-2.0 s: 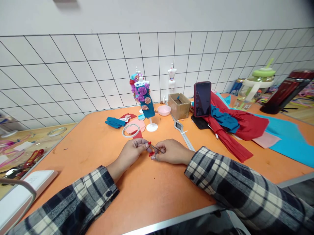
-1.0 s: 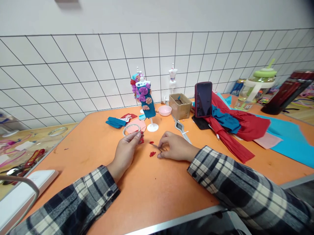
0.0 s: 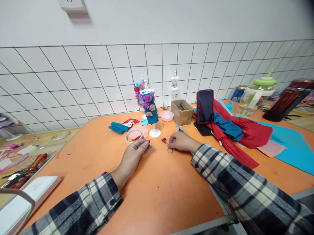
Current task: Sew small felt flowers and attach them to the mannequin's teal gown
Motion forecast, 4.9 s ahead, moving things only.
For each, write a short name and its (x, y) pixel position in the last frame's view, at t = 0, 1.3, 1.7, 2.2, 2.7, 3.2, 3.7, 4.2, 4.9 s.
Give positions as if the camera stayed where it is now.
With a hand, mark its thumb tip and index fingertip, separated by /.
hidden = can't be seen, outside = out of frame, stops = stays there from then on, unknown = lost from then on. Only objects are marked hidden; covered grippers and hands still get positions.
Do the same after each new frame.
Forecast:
small red felt flower: (149, 142) (154, 146) (154, 147) (158, 151) (158, 156) (159, 157) (158, 158) (160, 160) (162, 163)
left hand: (149, 142)/(150, 143) (154, 146)/(154, 147) (154, 145)/(157, 146) (158, 152)/(155, 156) (157, 155)/(156, 158) (157, 155)/(157, 158) (157, 156)/(158, 154) (156, 157)/(157, 158) (160, 161)/(160, 161)
right hand: (167, 147)/(169, 146) (154, 151)/(155, 149) (154, 150)/(156, 150) (157, 154)/(159, 155) (159, 159)/(159, 158) (161, 155)/(157, 152) (162, 157)/(161, 157) (162, 160)/(163, 160) (165, 160)/(164, 159)

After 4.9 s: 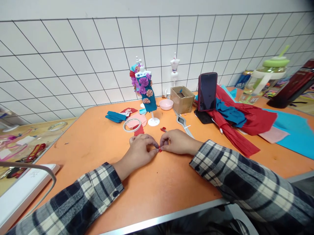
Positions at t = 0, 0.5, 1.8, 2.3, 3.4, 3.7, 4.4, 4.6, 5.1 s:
small red felt flower: (159, 150) (159, 149) (157, 138) (157, 140) (160, 148) stops
left hand: (158, 149)/(158, 149) (157, 149)/(158, 148) (157, 141)/(156, 143) (157, 141)/(156, 143) (159, 147)/(158, 145) (157, 148)/(157, 149) (156, 148)/(158, 150) (156, 148)/(157, 150) (156, 145)/(157, 147)
right hand: (163, 147)/(161, 147) (165, 147)/(162, 148) (161, 139)/(159, 138) (161, 140)/(158, 140) (163, 146)/(161, 147) (163, 147)/(162, 147) (164, 143)/(161, 144) (162, 146)/(159, 147) (162, 146)/(161, 146)

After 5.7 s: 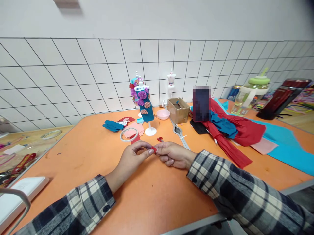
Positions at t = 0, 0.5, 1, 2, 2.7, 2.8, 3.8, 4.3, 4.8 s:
left hand: (154, 150)/(152, 150) (150, 148)/(148, 148) (151, 149)/(151, 148) (154, 151)/(153, 153) (154, 154)/(152, 157) (155, 155)/(153, 157) (150, 150)/(148, 153) (152, 151)/(150, 154) (151, 151)/(152, 151)
right hand: (154, 151)/(153, 151) (151, 151)/(152, 146) (154, 149)/(153, 148) (153, 150)/(154, 150) (155, 150)/(154, 150) (153, 151)/(153, 150) (155, 154)/(157, 155) (152, 153)/(154, 156) (157, 154)/(157, 156)

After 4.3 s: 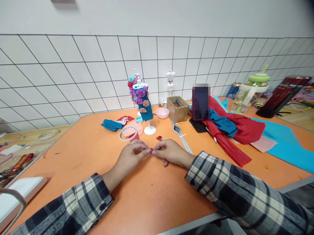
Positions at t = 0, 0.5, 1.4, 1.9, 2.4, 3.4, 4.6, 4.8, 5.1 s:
small red felt flower: (152, 151) (154, 154) (154, 158) (155, 158) (155, 158) (149, 147) stops
left hand: (151, 149)/(149, 153) (150, 150)/(151, 150) (152, 156)/(152, 157) (153, 156)/(152, 157) (150, 157)/(152, 159) (148, 146)/(147, 147) (152, 148)/(152, 147) (151, 149)/(151, 150) (151, 149)/(150, 150)
right hand: (152, 152)/(153, 155) (157, 153)/(156, 155) (157, 155)/(154, 156) (156, 155)/(154, 155) (157, 157)/(156, 157) (152, 147)/(151, 146) (153, 145)/(152, 147) (154, 147)/(152, 148) (152, 149)/(152, 149)

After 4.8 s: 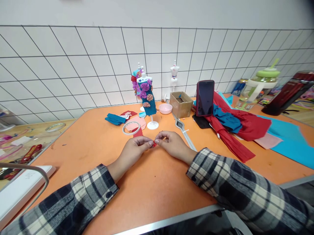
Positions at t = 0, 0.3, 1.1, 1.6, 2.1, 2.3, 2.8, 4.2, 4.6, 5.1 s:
small red felt flower: (155, 143) (154, 142) (155, 145) (154, 144) (154, 143) (153, 142) (153, 143) (155, 146) (156, 144) (156, 136)
left hand: (155, 142)/(154, 144) (154, 143)/(153, 144) (155, 143)/(153, 145) (154, 143)/(153, 144) (154, 141)/(154, 141) (158, 145)/(155, 145) (157, 145)/(155, 144) (156, 144)/(154, 146) (157, 144)/(154, 144) (154, 141)/(153, 135)
right hand: (157, 141)/(155, 142) (155, 143)/(155, 143) (155, 144)/(156, 144) (157, 142)/(158, 143) (157, 141)/(156, 143) (155, 141)/(156, 143) (156, 142)/(157, 143) (156, 143)/(157, 144) (156, 141)/(156, 142) (159, 134)/(158, 136)

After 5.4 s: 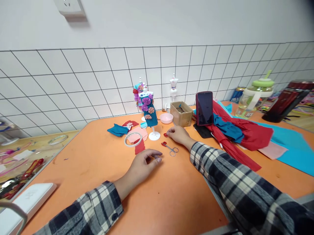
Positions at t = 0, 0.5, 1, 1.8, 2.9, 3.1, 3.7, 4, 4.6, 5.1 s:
red felt scrap: (164, 144) (164, 144) (164, 144) (164, 144) (161, 145) (166, 136) hidden hidden hidden hidden
left hand: (162, 158)/(162, 155) (161, 158)/(162, 156) (158, 157)/(159, 156) (156, 156)/(159, 156) (169, 182)/(175, 169) (169, 185)/(176, 170) (170, 185)/(178, 167) (169, 185)/(177, 168) (168, 182)/(174, 167) (155, 151)/(163, 160)
right hand: (167, 133)/(167, 136) (167, 134)/(169, 135) (169, 138)/(166, 137) (168, 139)/(164, 139) (160, 146)/(160, 147) (166, 135)/(164, 135) (186, 109)/(184, 107) (184, 118)/(184, 119) (190, 137)/(190, 139) (174, 136)/(170, 138)

